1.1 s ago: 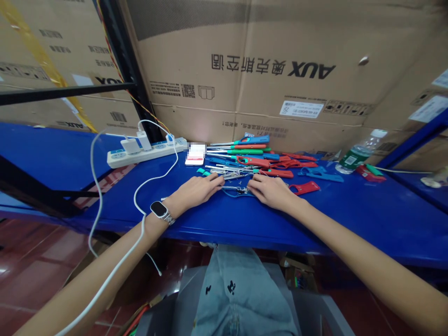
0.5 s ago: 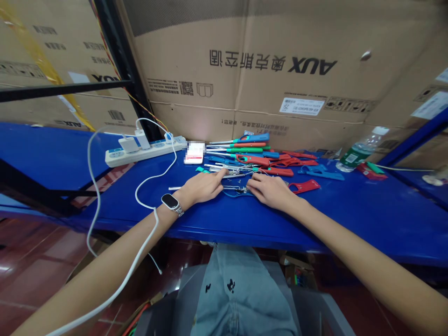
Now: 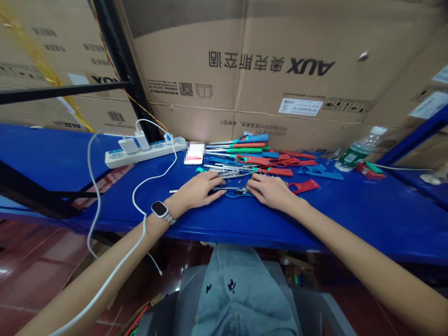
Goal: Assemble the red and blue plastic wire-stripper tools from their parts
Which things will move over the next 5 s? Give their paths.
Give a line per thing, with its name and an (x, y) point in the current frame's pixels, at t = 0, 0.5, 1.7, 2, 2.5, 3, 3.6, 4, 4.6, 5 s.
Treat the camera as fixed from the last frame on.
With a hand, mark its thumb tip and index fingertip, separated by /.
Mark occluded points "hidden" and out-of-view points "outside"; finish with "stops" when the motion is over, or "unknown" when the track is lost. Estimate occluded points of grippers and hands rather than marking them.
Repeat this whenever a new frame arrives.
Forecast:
left hand: (226, 191)/(226, 186) (229, 186)/(231, 190) (218, 194)/(232, 190) (218, 194)/(231, 190) (218, 194)/(230, 189) (210, 193)/(216, 189) (212, 192)/(217, 190) (210, 193)/(214, 192) (215, 191)/(219, 191) (216, 190)/(224, 191)
right hand: (248, 187)/(250, 190) (245, 187)/(244, 187) (236, 190)/(238, 188) (237, 190)/(238, 190) (238, 190)/(238, 192) (239, 191)/(239, 192) (222, 194)/(220, 189) (221, 190)/(220, 191) (222, 192)/(217, 187) (227, 195)/(219, 184)

